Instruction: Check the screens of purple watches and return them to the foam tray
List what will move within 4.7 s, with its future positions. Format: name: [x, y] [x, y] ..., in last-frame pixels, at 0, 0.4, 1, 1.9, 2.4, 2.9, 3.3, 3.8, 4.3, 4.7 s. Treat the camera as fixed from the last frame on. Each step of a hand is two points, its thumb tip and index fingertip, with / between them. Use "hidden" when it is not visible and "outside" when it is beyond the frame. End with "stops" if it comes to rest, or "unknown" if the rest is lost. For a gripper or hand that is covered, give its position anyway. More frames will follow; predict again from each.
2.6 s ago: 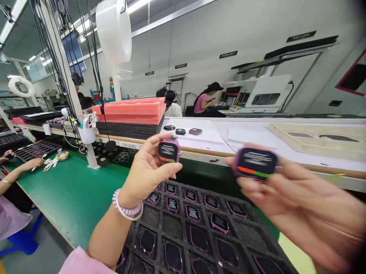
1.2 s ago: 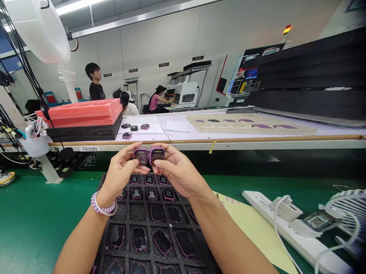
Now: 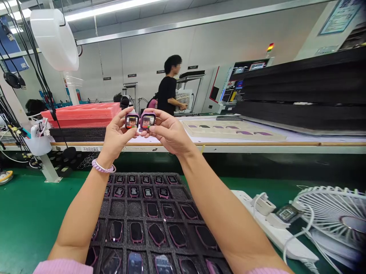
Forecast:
purple smartwatch: [132, 121] [131, 121] [133, 133] [131, 138] [118, 138] [102, 139] [135, 149] [138, 150] stops
purple smartwatch: [148, 121] [147, 121] [148, 134] [148, 138] [149, 143] [150, 147] [150, 150] stops
left hand: [141, 129]/[133, 109] [140, 128]/[132, 109] [143, 137]/[134, 122] [131, 139]/[130, 127] unknown
right hand: [148, 130]/[145, 113] [146, 131]/[143, 113] [149, 140]/[145, 125] [151, 140]/[148, 130] unknown

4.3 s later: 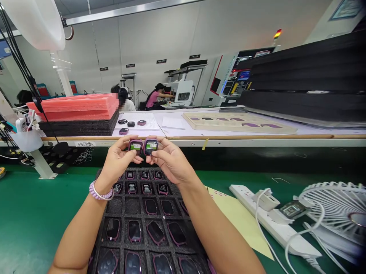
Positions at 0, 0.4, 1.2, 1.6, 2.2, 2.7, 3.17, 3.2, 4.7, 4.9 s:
right hand: [150, 153]/[147, 139] [150, 153]/[147, 140] [148, 152]/[147, 139] [151, 145]/[147, 140] [148, 150]/[147, 141] [151, 145]/[147, 141] [148, 153]/[146, 139] [148, 154]/[146, 139] [151, 145]/[150, 141] [148, 150]/[150, 140]

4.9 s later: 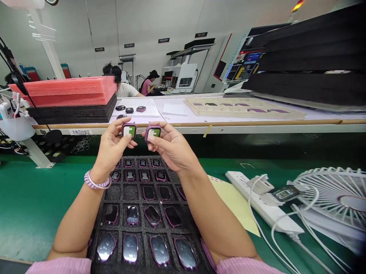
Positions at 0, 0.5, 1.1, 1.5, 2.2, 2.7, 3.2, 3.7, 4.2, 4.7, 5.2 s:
purple smartwatch: [129, 131] [130, 129] [130, 135] [130, 134] [133, 130] [132, 130] [130, 134] [127, 130] [96, 184] [100, 189] [97, 194]
purple smartwatch: [153, 134] [152, 134] [155, 137] [155, 135] [153, 133] [154, 134] [154, 137] [149, 133] [173, 166] [175, 176] [172, 179]
left hand: [137, 134]/[131, 119] [136, 138]/[131, 117] [136, 130]/[131, 126] [129, 125]/[130, 123] [136, 138]/[132, 118] [132, 135]/[132, 118] [127, 129]/[129, 122] [135, 139]/[128, 120] [100, 188]/[99, 177] [112, 188]/[111, 173] [153, 198]/[147, 189]
right hand: [147, 137]/[149, 126] [146, 144]/[149, 125] [149, 132]/[151, 128] [154, 128]/[152, 127] [150, 135]/[149, 125] [153, 131]/[151, 125] [152, 130]/[152, 127] [154, 135]/[147, 124] [170, 171]/[168, 161] [173, 180]/[170, 170] [164, 186]/[169, 187]

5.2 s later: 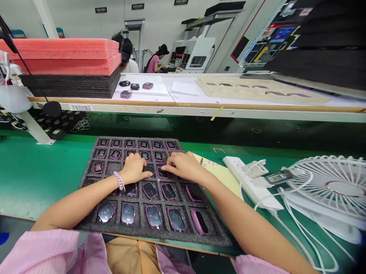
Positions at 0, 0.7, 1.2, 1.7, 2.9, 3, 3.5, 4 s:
purple smartwatch: [172, 159] [165, 162] [165, 162] [165, 162] hidden hidden hidden hidden
purple smartwatch: [149, 170] [116, 110] [109, 107] [114, 109] [125, 105] [126, 105] [128, 105] [129, 106]
purple smartwatch: [164, 173] [136, 132] [111, 118] hidden [155, 98] stops
left hand: [151, 175]/[146, 168] [132, 99]/[127, 106] [139, 108]/[129, 110] [138, 116]/[131, 102] [135, 114]/[133, 99] [135, 114]/[133, 99] [136, 115]/[134, 98] [138, 114]/[135, 99]
right hand: [163, 166]/[167, 167] [150, 124]/[150, 123] [143, 118]/[139, 113] unknown

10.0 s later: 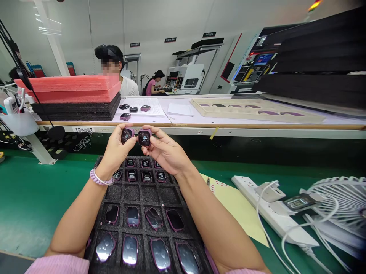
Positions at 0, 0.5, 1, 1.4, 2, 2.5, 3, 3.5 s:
purple smartwatch: [127, 135] [134, 135] [135, 136] [136, 136] [136, 136] [138, 138] stops
purple smartwatch: [145, 138] [152, 135] stops
left hand: [136, 137]/[132, 125] [135, 134]/[134, 124] [138, 139]/[135, 128] [139, 140]/[136, 128] [138, 140]/[136, 128] [138, 135]/[140, 128] stops
right hand: [147, 139]/[144, 129] [152, 135]/[150, 126] [150, 139]/[149, 127] [150, 138]/[150, 127] [150, 142]/[149, 127] [156, 130]/[152, 127] [151, 136]/[151, 128] [151, 138]/[151, 127]

